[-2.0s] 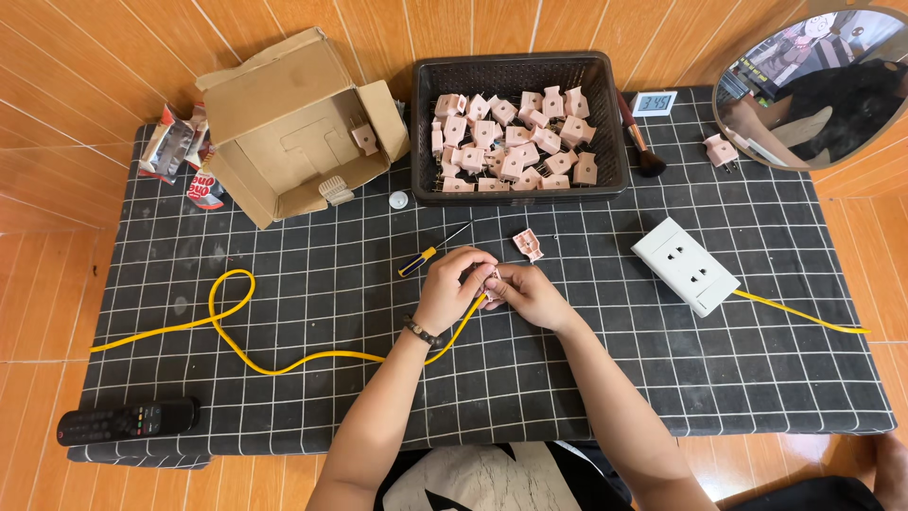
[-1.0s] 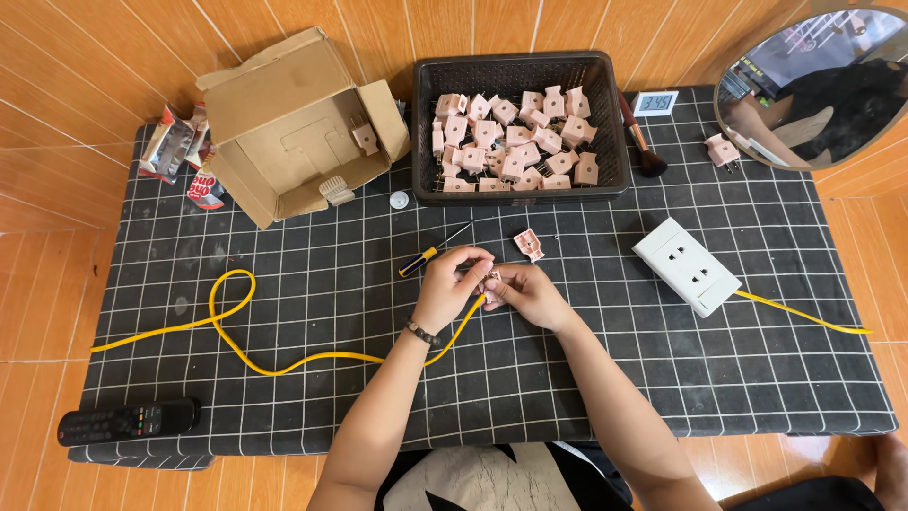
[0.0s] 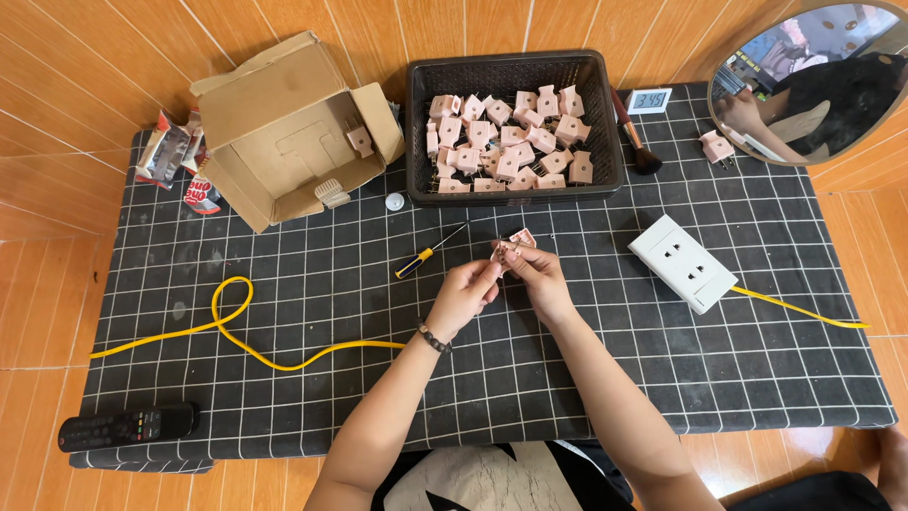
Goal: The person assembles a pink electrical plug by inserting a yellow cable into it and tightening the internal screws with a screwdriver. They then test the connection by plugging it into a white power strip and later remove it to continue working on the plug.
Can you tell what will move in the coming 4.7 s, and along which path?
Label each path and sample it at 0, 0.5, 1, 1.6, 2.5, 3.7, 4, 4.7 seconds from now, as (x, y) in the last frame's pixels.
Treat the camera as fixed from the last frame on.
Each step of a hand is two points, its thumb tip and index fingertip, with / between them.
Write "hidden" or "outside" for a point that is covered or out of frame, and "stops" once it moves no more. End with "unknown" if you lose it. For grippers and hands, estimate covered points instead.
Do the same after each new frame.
pink plug body with metal prongs: (504, 255) (506, 255) (505, 255) (506, 260) (490, 292) (500, 264) (505, 260) (499, 268)
left hand: (498, 264)/(508, 272) (503, 263)/(513, 272) (501, 268)/(511, 273) (490, 270)/(495, 269) (479, 269)/(488, 269) (499, 279)/(504, 249) (505, 278)/(504, 249) (503, 286)/(508, 256)
right hand: (504, 249)/(491, 250) (517, 242)/(503, 250) (512, 245)/(496, 247) (510, 245)/(495, 244) (484, 283)/(471, 289) (492, 260)/(484, 258) (496, 253)/(489, 255) (484, 272)/(476, 271)

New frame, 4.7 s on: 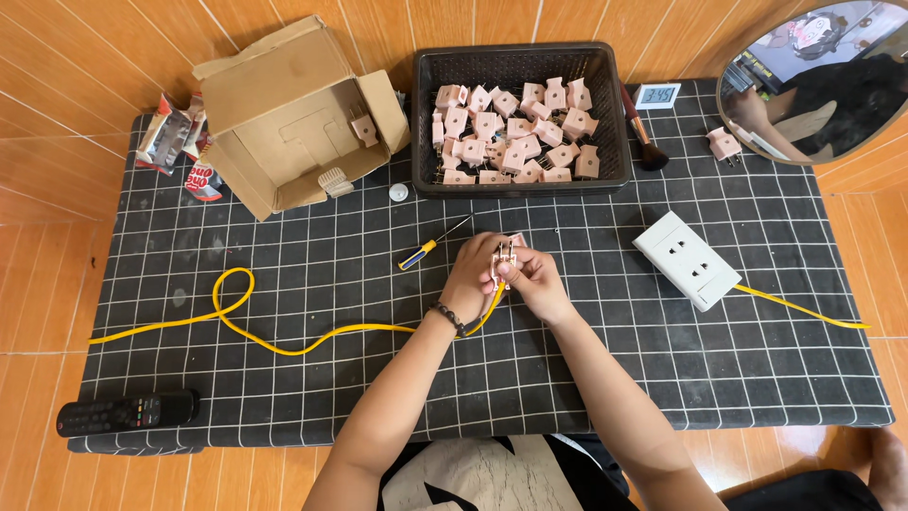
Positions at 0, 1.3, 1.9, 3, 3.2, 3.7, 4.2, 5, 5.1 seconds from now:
pink plug cover: (516, 240) (489, 242) (477, 226) (505, 250) (506, 246) (512, 249) (495, 256) (487, 256) (486, 256)
left hand: (505, 278)/(511, 249) (488, 270)/(490, 241) (480, 246)/(476, 226) (494, 266)/(507, 255) (493, 267)/(507, 253) (503, 269)/(517, 244) (498, 255)/(496, 239) (486, 242)/(486, 237) (485, 243)/(485, 238)
right hand: (488, 264)/(479, 262) (501, 249)/(494, 243) (509, 238)/(499, 238) (496, 270)/(490, 239) (501, 268)/(490, 236) (494, 254)/(496, 235) (479, 271)/(485, 252) (501, 251)/(499, 263) (496, 258)/(499, 266)

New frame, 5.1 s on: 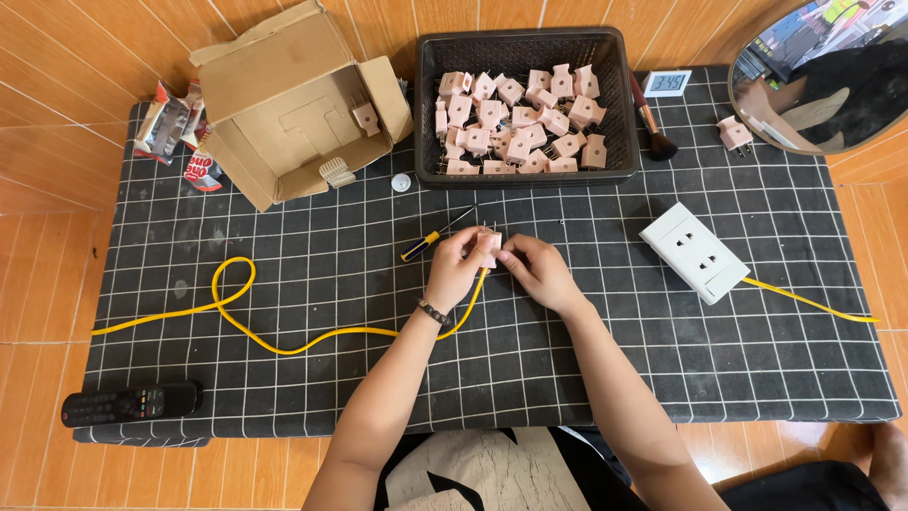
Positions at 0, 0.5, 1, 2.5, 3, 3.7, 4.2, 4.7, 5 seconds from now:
right hand: (500, 251)/(503, 259) (505, 246)/(511, 263) (504, 244)/(510, 261) (516, 235)/(520, 251) (586, 209)/(578, 225) (606, 208)/(627, 185) (559, 223)/(562, 216) (565, 223)/(570, 220) (567, 217)/(569, 217)

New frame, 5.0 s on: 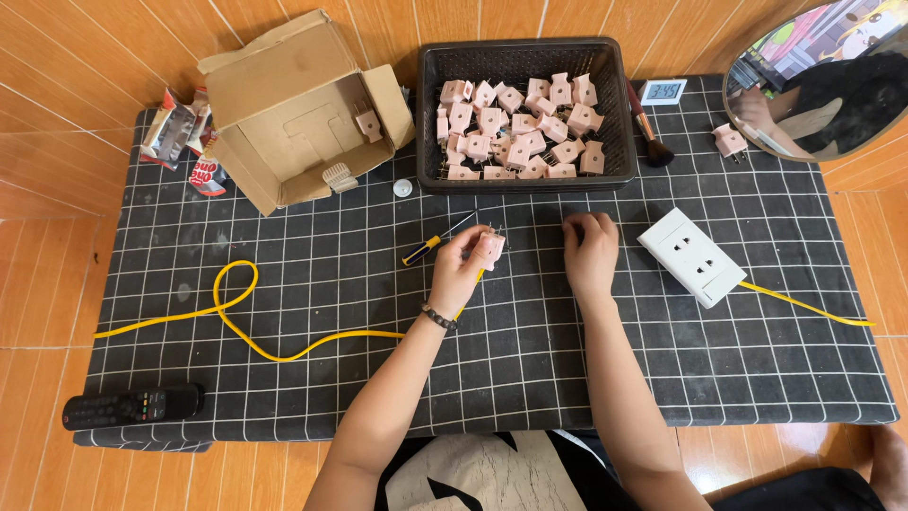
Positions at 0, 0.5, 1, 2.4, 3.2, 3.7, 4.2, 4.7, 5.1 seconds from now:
pink plug body with metal prongs: (488, 251) (499, 257) (498, 257) (485, 249) (486, 248) (493, 251) (493, 253) (507, 250) (509, 245)
pink plug cover: (488, 250) (499, 255) (498, 255) (485, 248) (486, 247) (493, 249) (493, 251) (507, 248) (509, 243)
left hand: (489, 238)/(491, 230) (496, 245)/(497, 236) (495, 242)/(498, 235) (483, 235)/(487, 227) (487, 235)/(486, 226) (500, 240)/(496, 232) (498, 238)/(497, 231) (502, 245)/(502, 227) (513, 257)/(506, 231)
right hand: (567, 223)/(570, 223) (510, 245)/(510, 237) (508, 251)/(515, 216) (514, 248)/(510, 236) (508, 243)/(511, 241) (496, 258)/(499, 254) (496, 256)/(500, 252) (502, 243)/(509, 232) (504, 241)/(510, 235)

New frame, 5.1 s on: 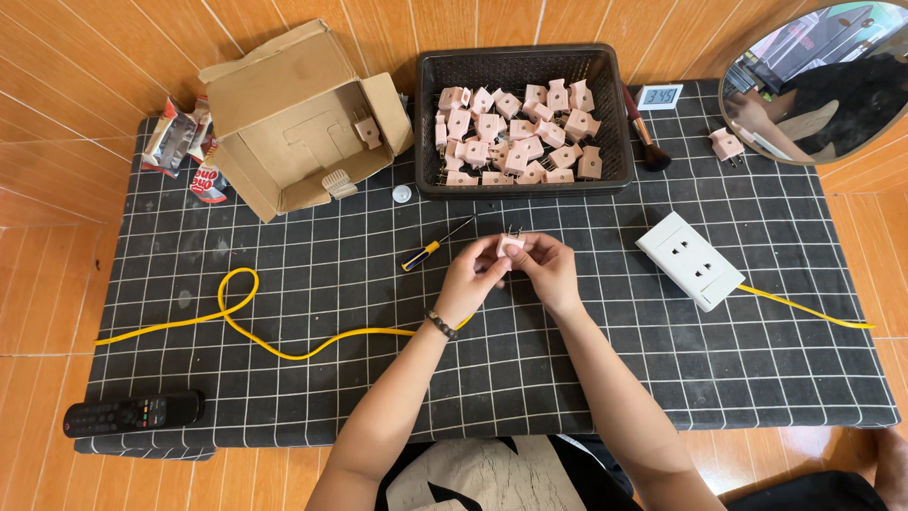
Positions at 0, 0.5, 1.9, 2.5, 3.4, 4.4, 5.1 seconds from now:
pink plug body with metal prongs: (508, 248) (499, 249) (466, 231) (492, 241) stops
pink plug cover: (508, 247) (499, 249) (466, 231) (492, 241) stops
yellow cable: (284, 355) (278, 357) (259, 358) (269, 350) stops
left hand: (512, 260)/(505, 235) (502, 256)/(497, 283) (470, 235)/(474, 267) (494, 249)/(492, 277) (489, 246)/(489, 272) stops
right hand: (502, 244)/(508, 238) (513, 241)/(510, 241) (500, 226)/(503, 223) (513, 223)/(509, 226) (498, 236)/(488, 238) (496, 238)/(487, 241) (485, 244)/(482, 240)

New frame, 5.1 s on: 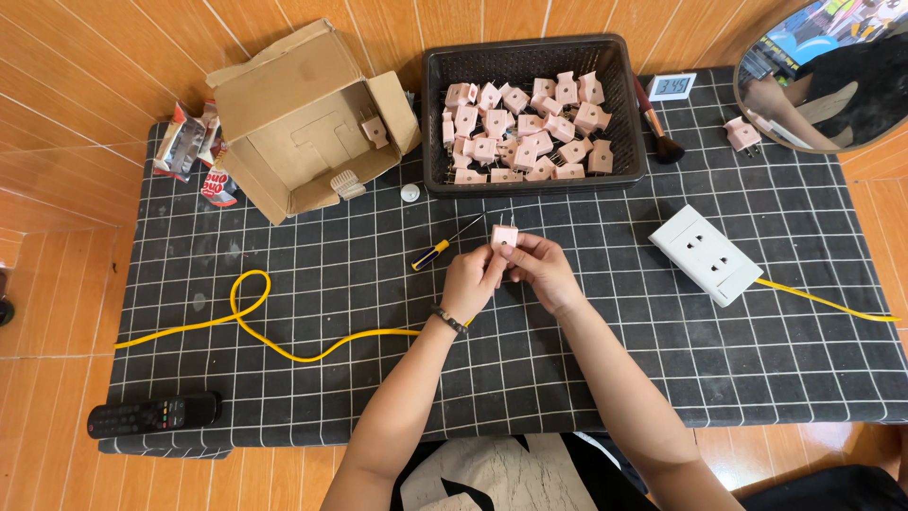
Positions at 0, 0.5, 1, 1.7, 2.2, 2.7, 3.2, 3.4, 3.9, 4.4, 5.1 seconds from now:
pink plug body with metal prongs: (504, 240) (498, 241) (536, 218) (552, 210) (549, 214) (546, 215) (540, 219) stops
pink plug cover: (504, 240) (498, 241) (536, 218) (552, 210) (549, 214) (546, 215) (542, 219) stops
yellow cable: (292, 358) (284, 366) (307, 344) (314, 334) stops
yellow and black screwdriver: (444, 244) (444, 244) (453, 239) (465, 236) (485, 253) (485, 251) (481, 247) stops
left hand: (504, 249)/(500, 273) (491, 254)/(490, 257) (442, 266)/(457, 236) (467, 244)/(460, 230) (487, 259)/(485, 249) (485, 258)/(487, 249) (478, 252)/(474, 244) (476, 247)/(476, 242) (464, 240)/(465, 231) (473, 245)/(475, 231) (475, 246)/(473, 228)
right hand: (500, 247)/(497, 242) (491, 249)/(492, 238) (537, 223)/(527, 222) (543, 220)/(546, 213) (537, 222)/(545, 219) (535, 223)/(544, 220) (525, 230)/(541, 222) stops

